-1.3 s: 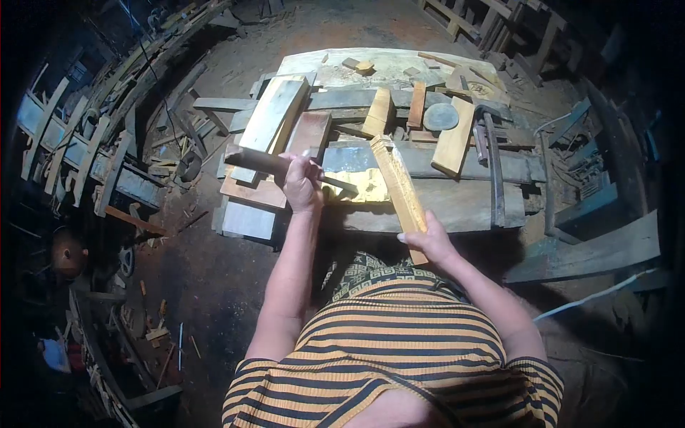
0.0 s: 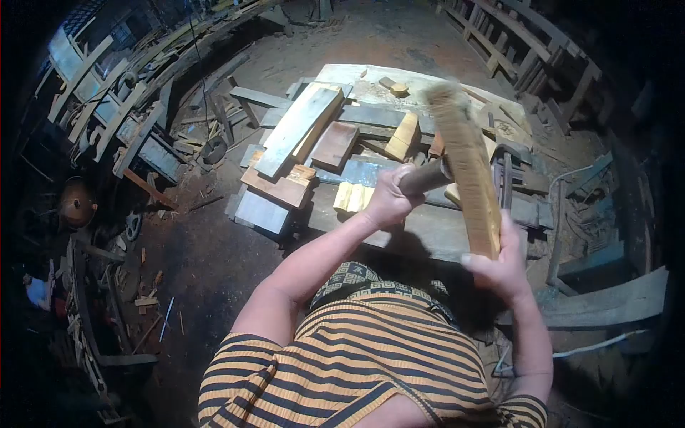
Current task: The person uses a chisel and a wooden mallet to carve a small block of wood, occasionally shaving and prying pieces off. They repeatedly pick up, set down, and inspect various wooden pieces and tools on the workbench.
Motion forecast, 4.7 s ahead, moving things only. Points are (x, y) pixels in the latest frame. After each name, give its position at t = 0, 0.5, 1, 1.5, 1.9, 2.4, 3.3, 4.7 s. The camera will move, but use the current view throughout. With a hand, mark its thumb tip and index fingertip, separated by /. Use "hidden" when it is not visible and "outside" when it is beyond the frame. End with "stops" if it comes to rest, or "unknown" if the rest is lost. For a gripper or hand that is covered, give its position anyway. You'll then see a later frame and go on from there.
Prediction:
chisel with dark wooden handle: (417, 182) (315, 148) (374, 126) (379, 132) stops
long wooden stick mallet: (471, 177) (436, 204) (424, 178) stops
left hand: (422, 195)/(419, 183) (328, 128)/(322, 139) (374, 141)/(368, 130) (382, 150)/(382, 130) (374, 184)/(377, 165) (377, 184)/(379, 172) (377, 183)/(380, 167) (388, 180)/(391, 161)
right hand: (482, 252)/(498, 208) (436, 232)/(440, 226) (417, 210)/(433, 197) (500, 264)/(513, 258) (522, 233)/(524, 240) (525, 232)/(522, 243) (520, 233)/(524, 245) (518, 236)/(526, 243)

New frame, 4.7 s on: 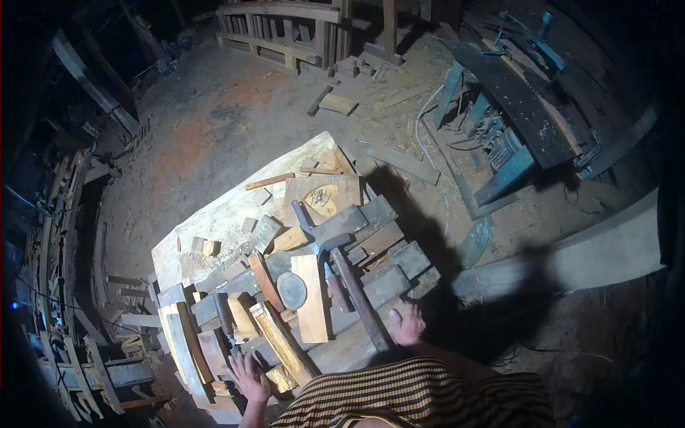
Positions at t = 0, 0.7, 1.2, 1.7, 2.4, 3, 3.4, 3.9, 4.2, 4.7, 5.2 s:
left hand: (263, 370)/(252, 354) (368, 305)/(335, 283) unknown
right hand: (392, 312)/(406, 303) (429, 307)/(429, 308) (549, 251)/(550, 245) (537, 254)/(539, 242) (525, 266)/(526, 263) (503, 224)/(504, 221) (479, 229)/(480, 227) (454, 215)/(454, 214) (424, 195)/(423, 195) (336, 171)/(352, 169) (338, 172)/(354, 171)

